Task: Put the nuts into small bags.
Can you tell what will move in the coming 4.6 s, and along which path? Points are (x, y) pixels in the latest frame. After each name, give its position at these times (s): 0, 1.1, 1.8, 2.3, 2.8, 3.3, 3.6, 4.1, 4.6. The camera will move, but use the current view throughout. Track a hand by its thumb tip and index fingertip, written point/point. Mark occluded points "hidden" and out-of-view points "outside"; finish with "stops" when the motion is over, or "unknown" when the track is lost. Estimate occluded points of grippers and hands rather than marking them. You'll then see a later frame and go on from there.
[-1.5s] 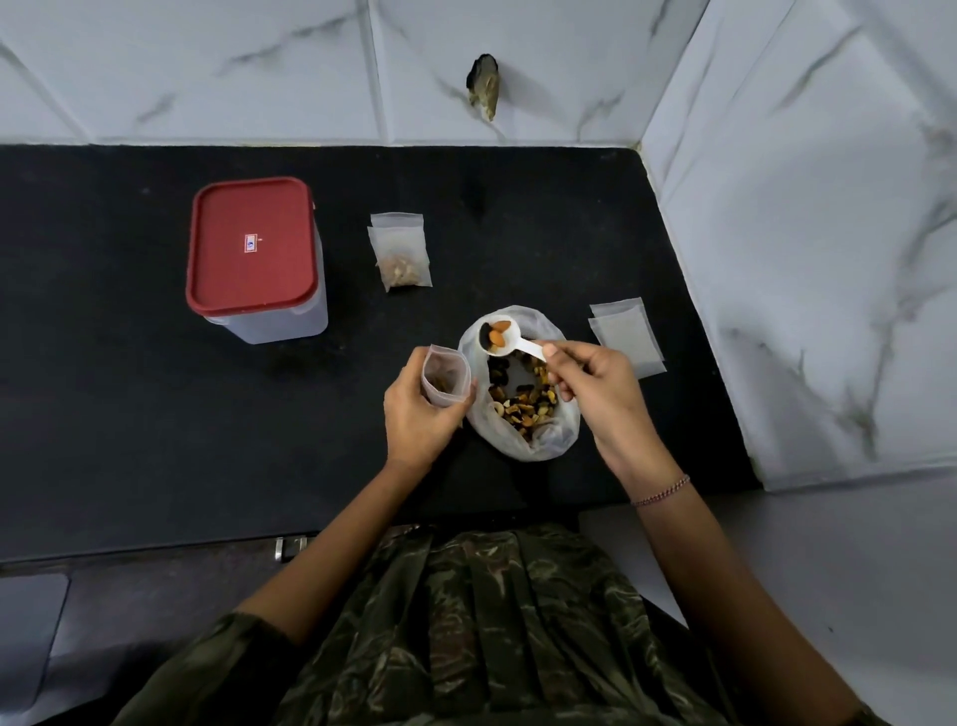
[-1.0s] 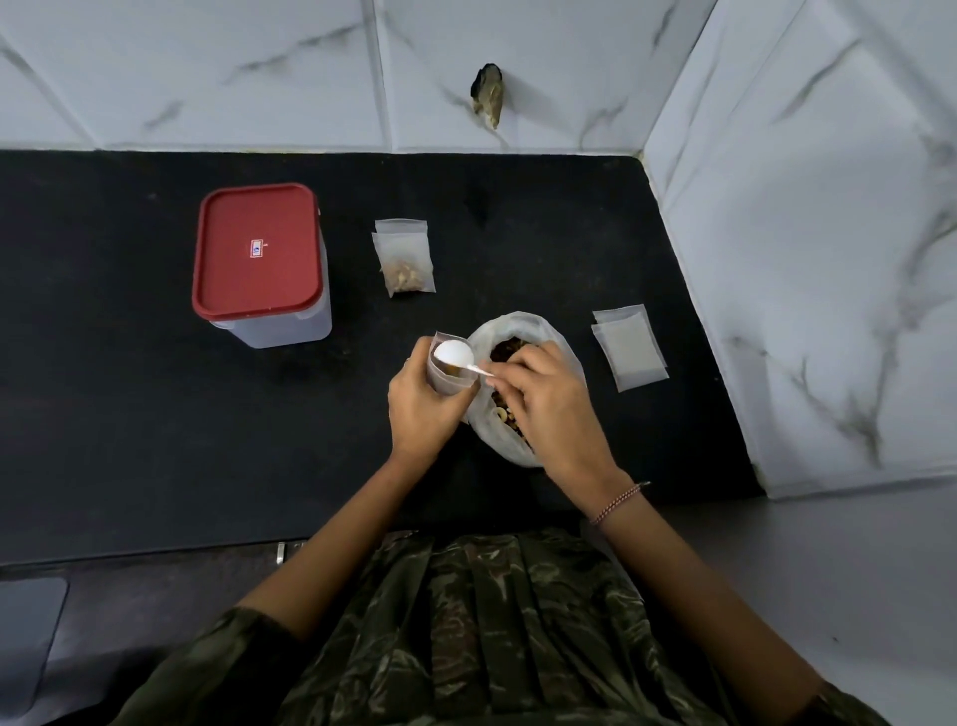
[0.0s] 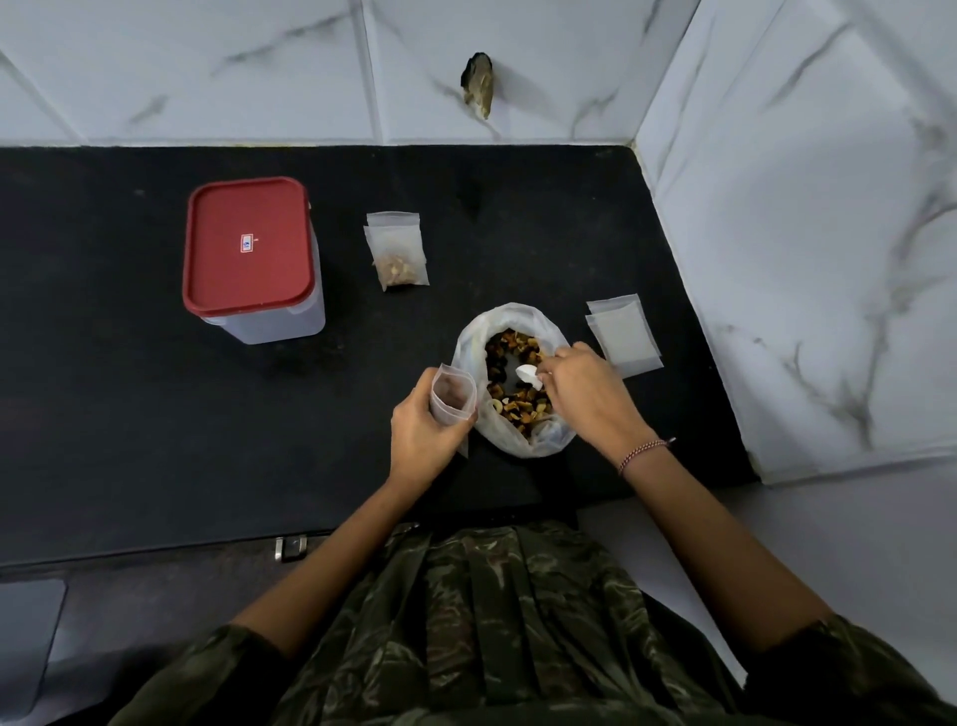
white plastic measuring spoon: (532, 377) (547, 413) (523, 394) (539, 385) (515, 351) (459, 362) (449, 365) (469, 344) (443, 386)
small clear zip bag: (453, 397) (463, 411) (465, 413) (456, 397) (448, 377) (441, 364) (436, 361) (416, 363) (379, 372)
left hand: (481, 400)/(465, 390) (481, 413)/(470, 409) (484, 416)/(474, 411) (488, 402)/(469, 392) (480, 377)/(455, 361) (474, 369)/(448, 355) (469, 363)/(444, 352) (445, 363)/(423, 355) (412, 368)/(386, 361)
right hand: (537, 369)/(536, 365) (548, 385)/(559, 391) (538, 379)/(537, 377) (561, 384)/(558, 384) (542, 355)/(533, 356) (482, 375)/(470, 353) (479, 385)/(463, 362) (468, 387)/(472, 356) (439, 416)/(433, 391)

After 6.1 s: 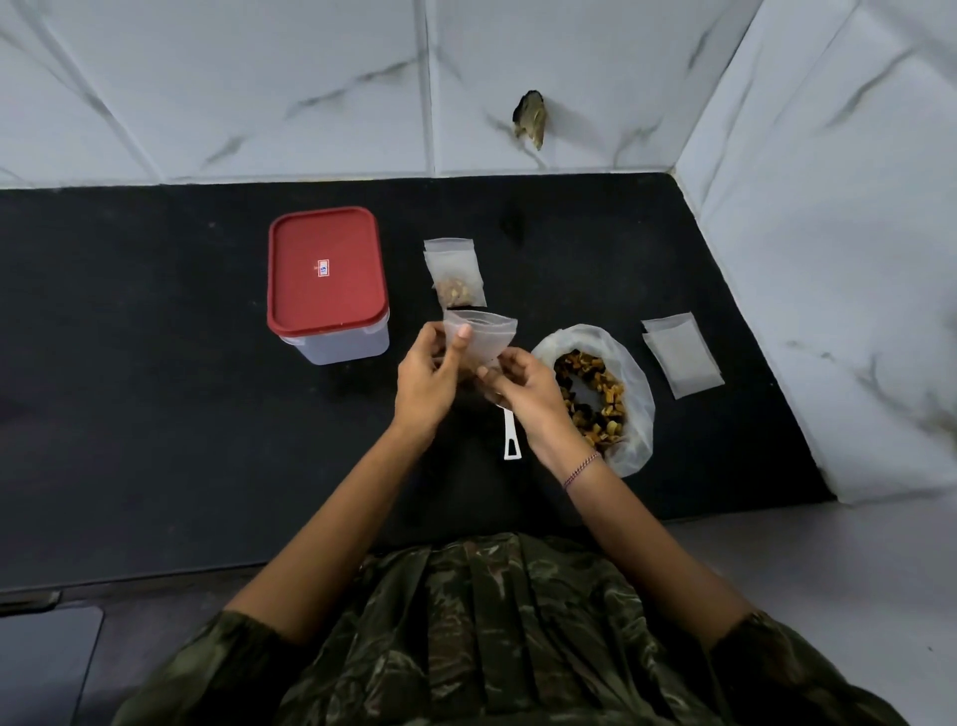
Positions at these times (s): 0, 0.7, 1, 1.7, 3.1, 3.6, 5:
small clear zip bag: (478, 341) (482, 304) (480, 299) (481, 297) (463, 286) stops
left hand: (469, 326)/(467, 335) (469, 283)/(482, 282) (467, 273)/(468, 278) (447, 272)/(465, 279) (451, 294)/(431, 280) (445, 308)/(432, 269) (632, 301)/(609, 271)
right hand: (481, 369)/(482, 350) (481, 283)/(475, 287) (475, 278)/(471, 278) (504, 268)/(483, 272) (471, 313)/(480, 284) (480, 302)/(472, 250) (641, 312)/(642, 268)

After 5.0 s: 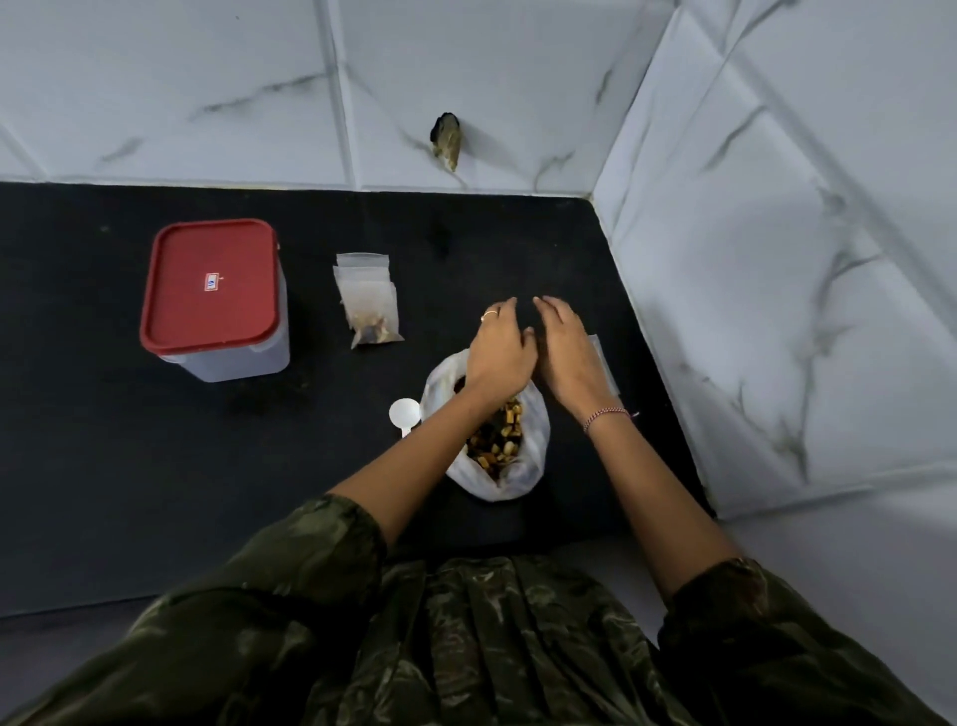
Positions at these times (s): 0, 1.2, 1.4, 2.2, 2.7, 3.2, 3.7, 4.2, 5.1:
small clear zip bag: (603, 368) (584, 362) (573, 339) (459, 314) (411, 338) (403, 339) (399, 341) (379, 345) (364, 383)
left hand: (527, 325)/(509, 294) (572, 352)/(572, 363) (559, 335)/(566, 338) (428, 295)/(450, 300) (389, 310)/(407, 315) (433, 358)/(385, 308) (430, 355)/(394, 315) (414, 355)/(389, 318) (397, 379)/(365, 356)
right hand: (538, 335)/(539, 293) (597, 369)/(604, 354) (587, 349)/(589, 335) (486, 303)/(474, 300) (420, 331)/(424, 318) (400, 326)/(404, 327) (406, 331)/(393, 323) (381, 346)/(365, 318) (398, 434)/(404, 402)

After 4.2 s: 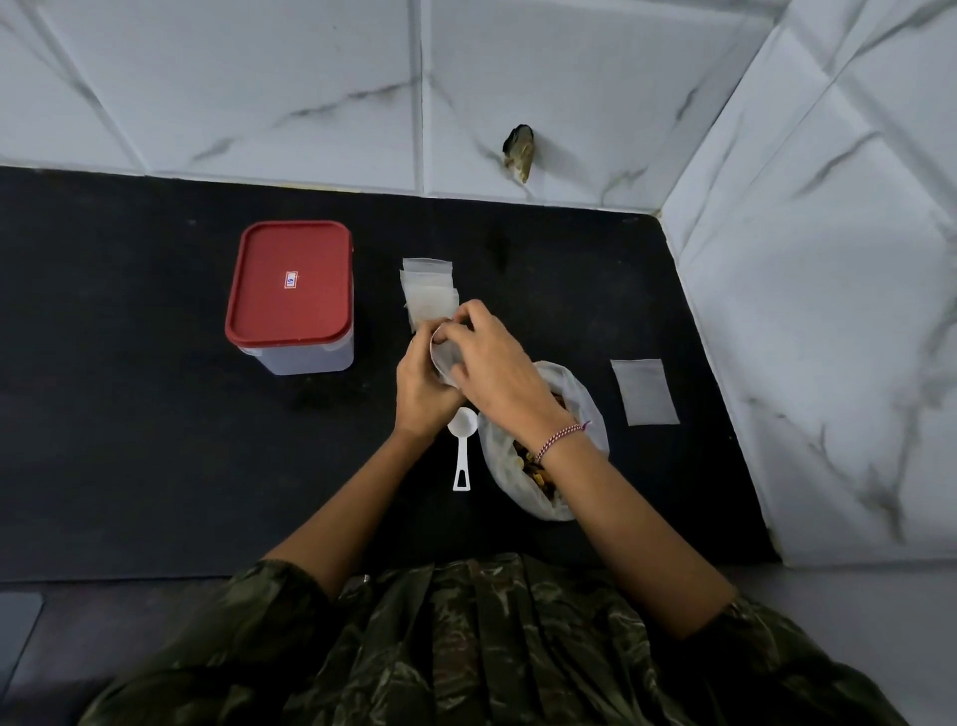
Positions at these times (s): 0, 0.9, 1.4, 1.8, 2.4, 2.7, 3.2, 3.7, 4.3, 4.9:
white plastic measuring spoon: (462, 442) (456, 438) (550, 403) (555, 423) (551, 420) (535, 417) (542, 407) (533, 420) (535, 429) (536, 432)
small clear zip bag: (446, 353) (427, 390) (443, 402) (464, 429) (476, 438) stops
left hand: (480, 366)/(460, 329) (462, 390)/(432, 364) (477, 405)/(450, 378) (497, 438)/(473, 407) (499, 447)/(477, 413) (500, 447)/(481, 416) (499, 449)/(481, 426) stops
right hand: (451, 357)/(437, 327) (456, 444)/(464, 412) (540, 423)/(558, 397) (568, 431)/(559, 405) (572, 431)/(557, 430) (553, 428)/(542, 433) (567, 413)/(553, 417) (553, 440)/(560, 455) (559, 425)/(554, 447) (556, 431)/(552, 430)

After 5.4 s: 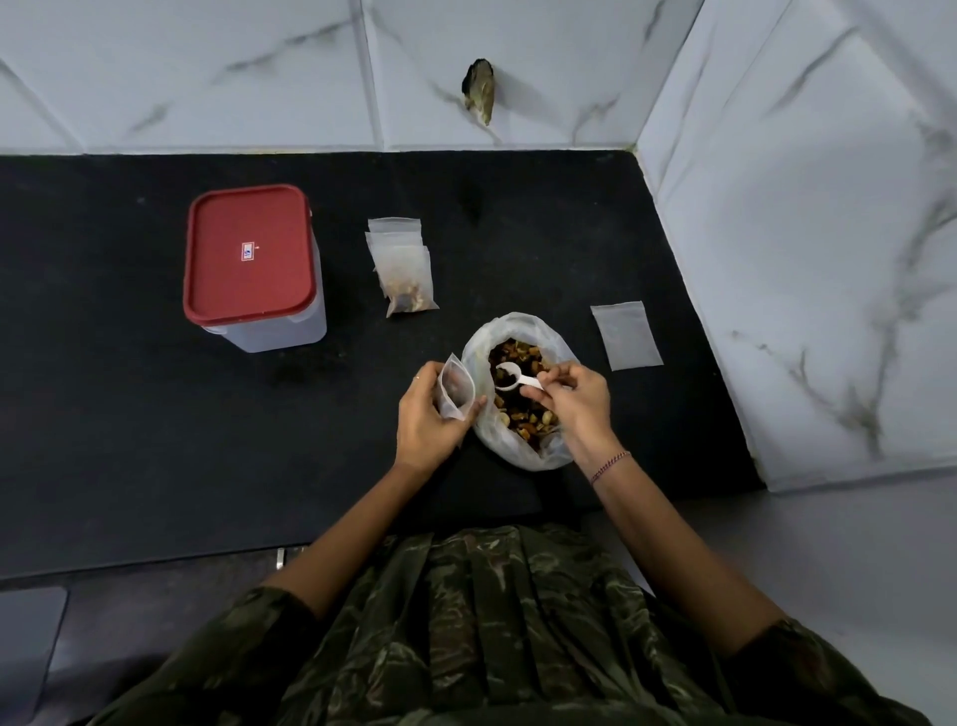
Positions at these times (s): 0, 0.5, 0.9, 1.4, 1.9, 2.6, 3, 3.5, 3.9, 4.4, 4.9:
white plastic measuring spoon: (520, 379) (527, 358) (477, 350) (455, 349) (532, 357) (536, 398) (535, 432) (517, 387) (530, 350) (513, 369) (517, 379)
small clear zip bag: (455, 388) (441, 371) (445, 363) (444, 355) (442, 365) (454, 394) (453, 398) (457, 404) (454, 405) (456, 407) (462, 407)
left hand: (485, 398)/(459, 384) (483, 373)/(447, 348) (481, 362)/(445, 343) (479, 360)/(444, 340) (473, 368)/(439, 353) (480, 399)/(453, 382) (482, 403)/(450, 388) (483, 408)/(454, 393) (479, 410)/(452, 394) (482, 411)/(455, 396) (485, 411)/(459, 396)
right hand: (539, 380)/(537, 372) (547, 363)/(555, 366) (495, 355)/(501, 356) (474, 367)/(472, 374) (538, 358)/(552, 351) (562, 414)/(555, 421) (564, 430)/(551, 433) (531, 398)/(526, 398) (532, 360)/(525, 345) (515, 364)/(513, 356) (531, 348)/(528, 363)

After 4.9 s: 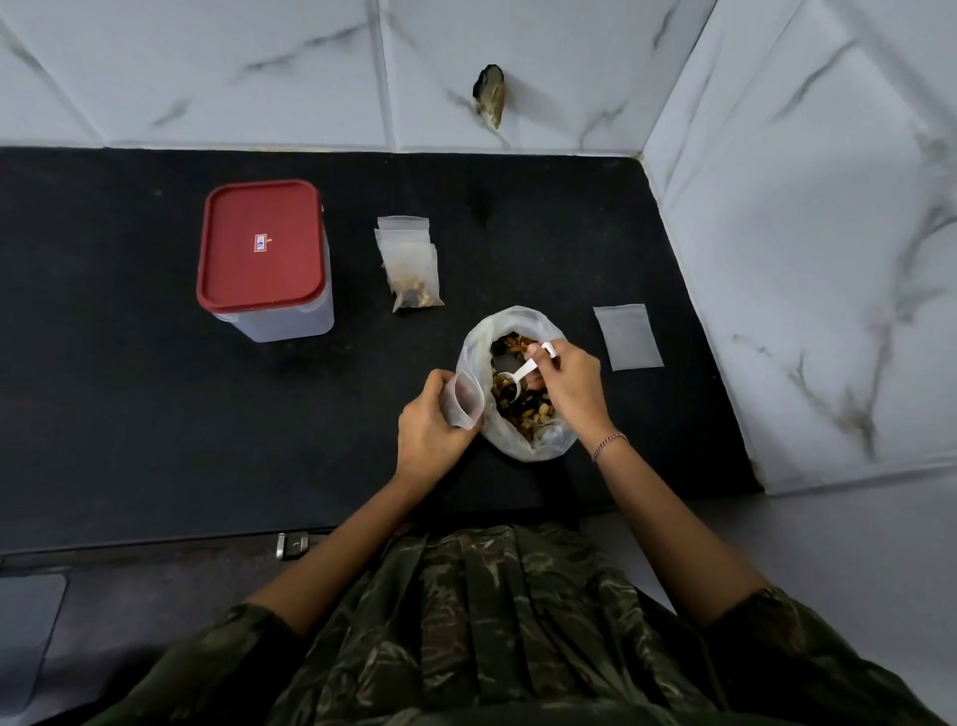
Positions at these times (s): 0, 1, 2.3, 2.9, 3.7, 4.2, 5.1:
white plastic measuring spoon: (519, 374) (525, 331) (559, 359) (534, 372) (524, 379) (539, 368) (473, 341)
small clear zip bag: (464, 400) (455, 370) (450, 376) (458, 390) (462, 389) (456, 382) (451, 357)
left hand: (487, 404)/(462, 389) (489, 374)/(460, 349) (479, 381)/(453, 360) (485, 396)/(457, 374) (490, 395)/(462, 372) (487, 390)/(457, 367) (484, 359)/(451, 341)
right hand: (533, 344)/(530, 359) (570, 310)/(551, 322) (569, 344)/(566, 348) (538, 350)/(539, 354) (545, 354)/(541, 367) (571, 351)/(558, 359) (497, 331)/(491, 329)

